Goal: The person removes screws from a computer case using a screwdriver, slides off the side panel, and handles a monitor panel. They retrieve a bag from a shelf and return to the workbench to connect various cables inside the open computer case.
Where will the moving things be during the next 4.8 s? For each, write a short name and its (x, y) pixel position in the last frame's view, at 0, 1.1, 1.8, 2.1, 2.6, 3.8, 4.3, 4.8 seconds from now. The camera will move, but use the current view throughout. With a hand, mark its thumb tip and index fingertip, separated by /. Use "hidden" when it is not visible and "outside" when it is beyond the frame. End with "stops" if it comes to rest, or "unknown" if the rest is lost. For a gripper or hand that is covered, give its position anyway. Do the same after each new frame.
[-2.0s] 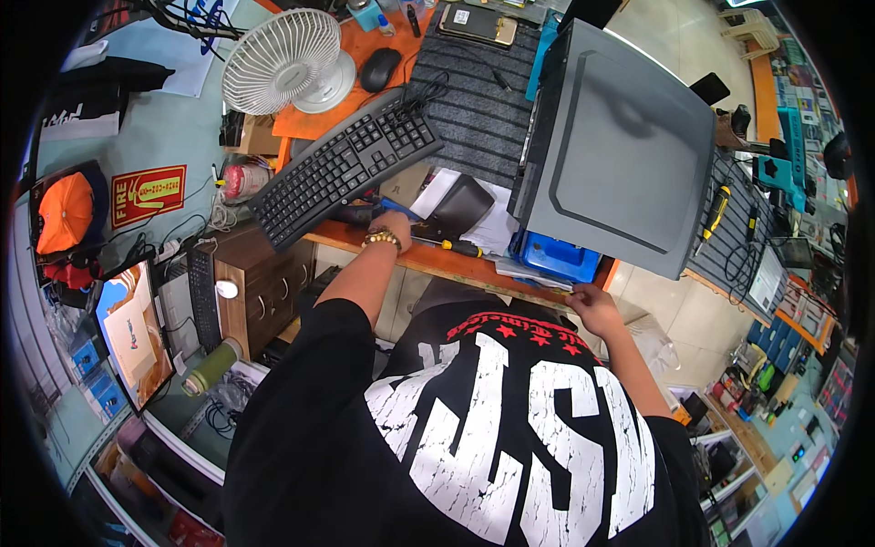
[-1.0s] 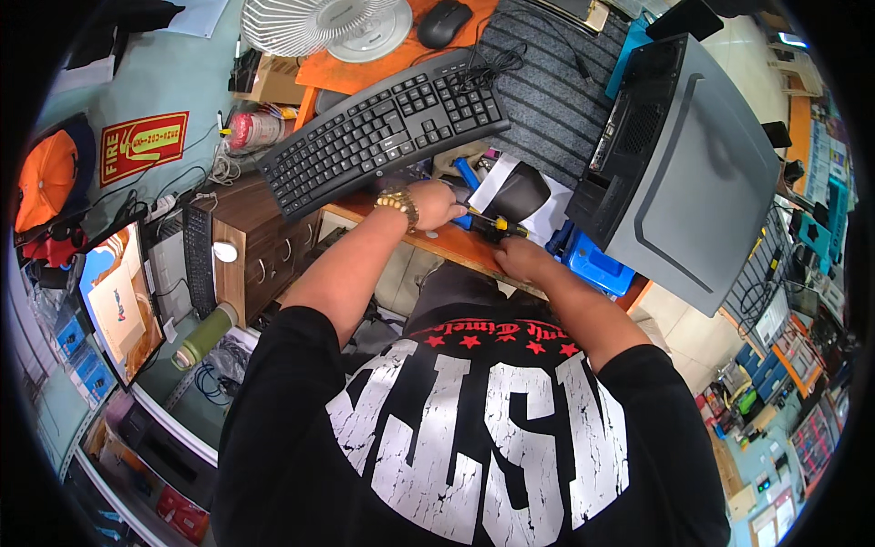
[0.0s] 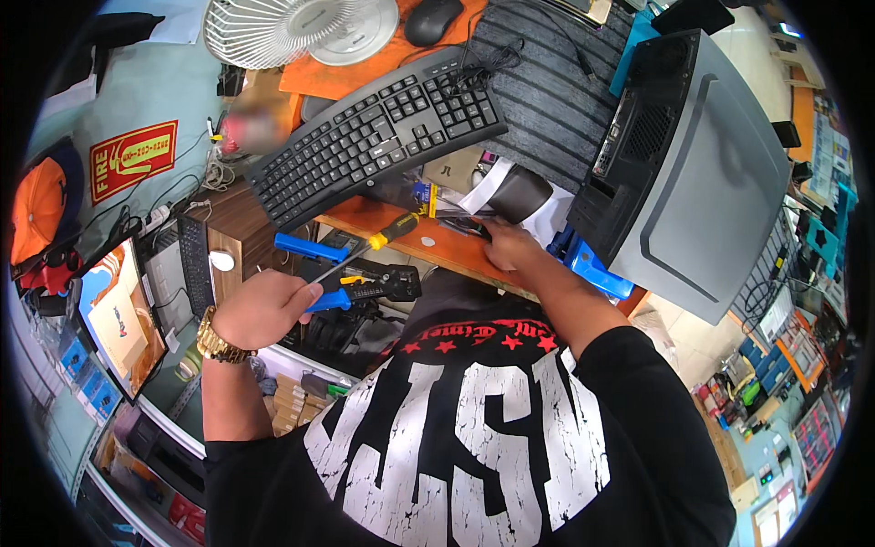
yellow and black manual screwdriver: (375, 242) (354, 247) (347, 264) (343, 270) (335, 259) (492, 218) stops
blue-handled crimping tool: (350, 275) (329, 290) (318, 304) (314, 309) (306, 301) (455, 218) (512, 254) (512, 254)
long screwdriver bit with purple band: hidden hidden hidden hidden (437, 213) (654, 325) (734, 273) (744, 289)
left hand: (319, 288)/(303, 317) (306, 301)/(298, 330) (305, 325)/(303, 351) (300, 331)/(301, 358) (291, 324)/(289, 351) (417, 219)/(418, 202) (560, 322)/(550, 312) (718, 379)/(711, 372)
right hand: (491, 248)/(483, 220) (506, 223)/(502, 221) (442, 225)/(438, 215) (435, 221)/(436, 215) (460, 234)/(464, 233) (654, 334)/(645, 337) (726, 275)/(725, 280) (742, 290)/(739, 293)

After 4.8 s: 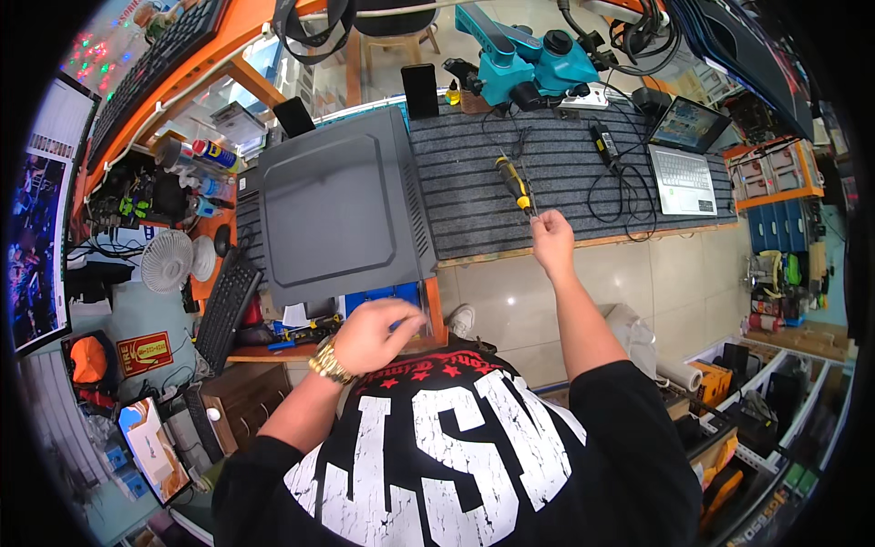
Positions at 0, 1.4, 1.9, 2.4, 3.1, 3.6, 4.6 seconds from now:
yellow electric screwdriver: (514, 183) (480, 271) (475, 278) (458, 280) (459, 261) (449, 267) (439, 282)
long screwdriver bit with purple band: (537, 216) (528, 258) (520, 261) (563, 235) (496, 261) (514, 246) (483, 249)
short silver screwdriver bit: (533, 216) (506, 249) (500, 260) (543, 211) (526, 164) stops
left hand: (420, 322)/(420, 322) (499, 278)/(488, 283) (488, 282)/(484, 277) (474, 282)/(467, 282) (495, 262)/(492, 259) (465, 267)/(466, 274) (461, 271)/(464, 292)
right hand: (534, 219)/(537, 224) (509, 246)/(516, 257) (500, 255)/(504, 263) (554, 204)/(558, 212) (504, 234)/(477, 235) (539, 212)/(516, 212) (520, 201)/(498, 233)

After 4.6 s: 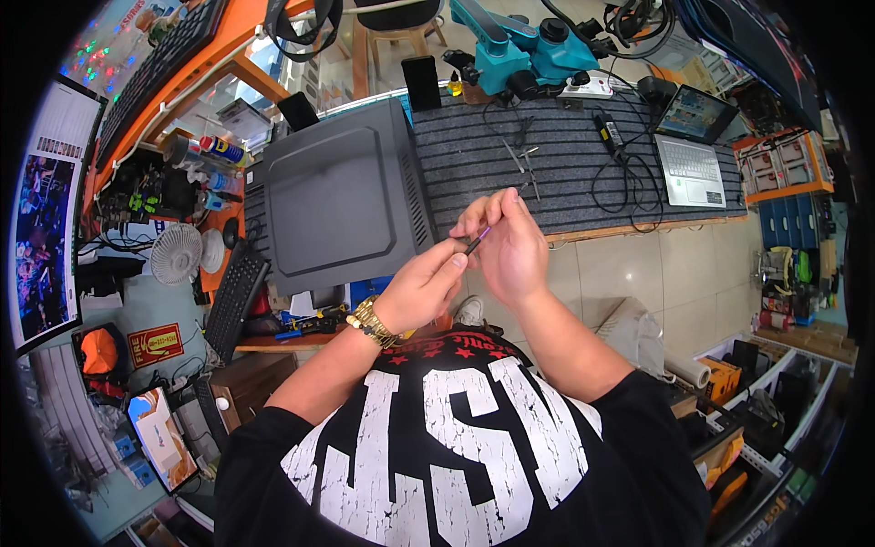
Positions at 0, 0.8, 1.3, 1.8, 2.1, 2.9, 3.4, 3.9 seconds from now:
yellow electric screwdriver: (440, 268) (433, 276) (431, 275) (421, 277) (470, 262) (330, 264) (245, 304) (232, 310)
long screwdriver bit with purple band: (483, 235) (478, 237) (474, 233) (402, 187) (486, 200) (317, 200) (213, 238) (260, 282)
left hand: (462, 257)/(465, 278) (454, 271)/(457, 286) (451, 266)/(452, 284) (403, 254)/(418, 246) (335, 319)/(335, 322) (278, 301)/(290, 292) (245, 300)/(252, 294) (234, 322)/(232, 305)
right hand: (520, 187)/(497, 220) (490, 216)/(470, 226) (485, 218)/(472, 220) (415, 314)/(415, 298) (447, 284)/(453, 274) (318, 288)/(330, 277) (267, 340)/(277, 319) (371, 249)/(383, 221)

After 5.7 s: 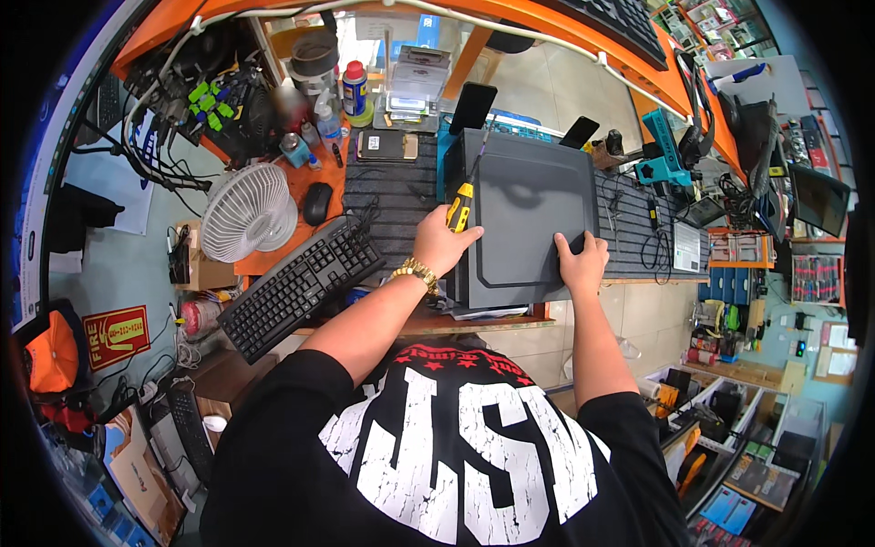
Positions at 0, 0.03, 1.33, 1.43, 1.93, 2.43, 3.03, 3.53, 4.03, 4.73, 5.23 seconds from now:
yellow electric screwdriver: (459, 211) (459, 209) (486, 220) (468, 224) (475, 286) (615, 318) (575, 236) (563, 214) (559, 212) (592, 235) (592, 235)
long screwdriver bit with purple band: (481, 150) (481, 149) (525, 142) (508, 125) (582, 224) (685, 294) (619, 221) hidden hidden (667, 293) hidden
dark gray case side panel: (530, 219) (530, 219) (565, 222) (576, 221) (676, 302) (661, 338) (624, 260) (637, 246) (634, 256) stops
black display panel: hidden hidden hidden hidden hidden hidden hidden hidden (605, 464) (562, 460) (551, 472)
left hand: (480, 231)/(459, 222) (479, 231)/(459, 222) (517, 218)/(508, 218) (497, 219)/(491, 218) (497, 295)/(500, 281) (629, 330)/(625, 304) (582, 258)/(583, 228) (566, 233)/(575, 211) (569, 223)/(573, 199) (610, 354)/(610, 353) (590, 401)/(587, 398)
right hand: (560, 239)/(591, 234) (560, 238)/(591, 234) (603, 297)/(610, 261) (623, 298)/(629, 264) (665, 372)/(664, 365) (663, 370)/(658, 365) (638, 292)/(622, 286) (639, 290)/(622, 292) (601, 410)/(598, 411) (537, 469)/(518, 473) (539, 483)/(518, 486)

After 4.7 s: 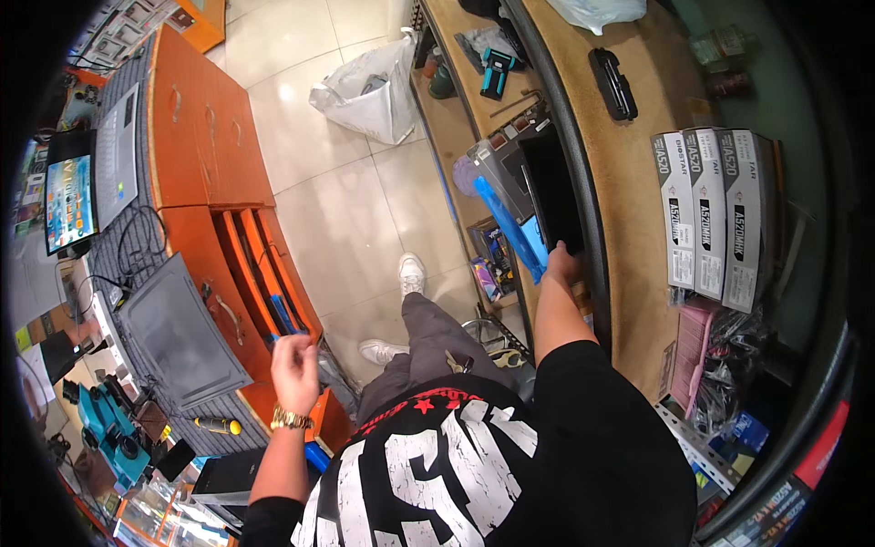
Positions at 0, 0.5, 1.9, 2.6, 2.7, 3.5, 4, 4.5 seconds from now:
black display panel: (552, 191) (573, 198) (559, 227) (537, 224) (536, 230) (526, 236) (523, 222) (524, 228)
silver laptop lid cover: (513, 175) (513, 175) (521, 141) (516, 141) (516, 141) (510, 153) (505, 127) (471, 117)
thin screen bezel frame: hidden hidden hidden hidden hidden (582, 201) (582, 201) (572, 176)
left hand: (311, 348)/(309, 345) (421, 252)/(418, 250) (478, 113)/(473, 108) (497, 223)/(490, 218) (495, 238)/(496, 236) (478, 195)/(482, 207) (456, 156)/(465, 157) (401, 147)/(412, 145)
right hand: (565, 239)/(570, 258) (590, 230)/(591, 249) (605, 267)/(608, 278) (591, 256)/(604, 266) (589, 252)/(605, 269) (566, 251)/(591, 254) (514, 271)/(544, 239) (581, 206)/(585, 211)

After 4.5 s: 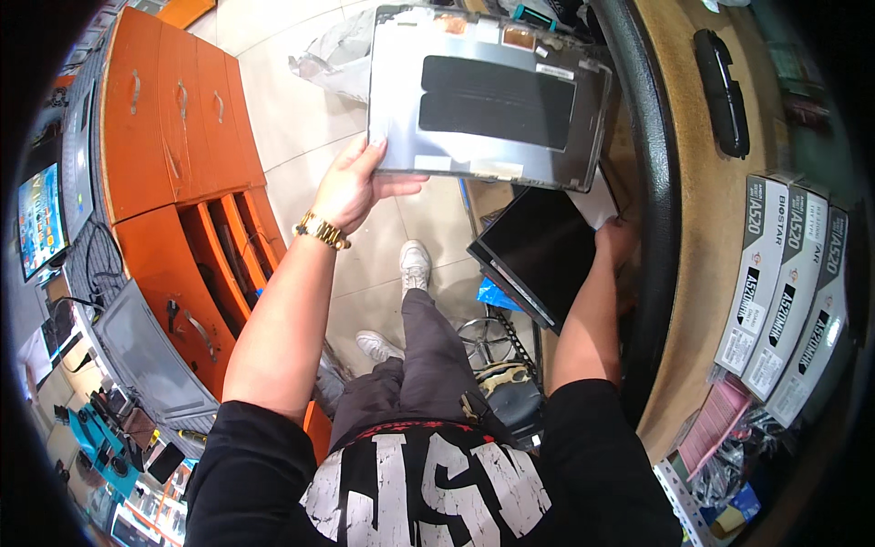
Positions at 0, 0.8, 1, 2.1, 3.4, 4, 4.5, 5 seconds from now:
silver laptop lid cover: (488, 101) (426, 190) (407, 206) (303, 239) (293, 246) (289, 266) (277, 268) (308, 273)
thin screen bezel frame: (608, 178) (588, 99) (525, 67) (326, 125) (300, 150) (296, 176) (278, 196) (298, 220)
left hand: (384, 138)/(403, 133) (337, 218)/(356, 217) (329, 235)/(347, 232) (271, 281)/(291, 272) (262, 290)/(282, 282) (260, 303)/(281, 297) (262, 310)/(281, 300) (277, 323)/(291, 309)
right hand: (613, 215)/(617, 220) (660, 241)/(650, 250) (646, 229)/(640, 233) (491, 200)/(475, 203) (450, 210)/(457, 215) (406, 132)/(414, 139) (385, 195)/(385, 187) (408, 192)/(410, 175)

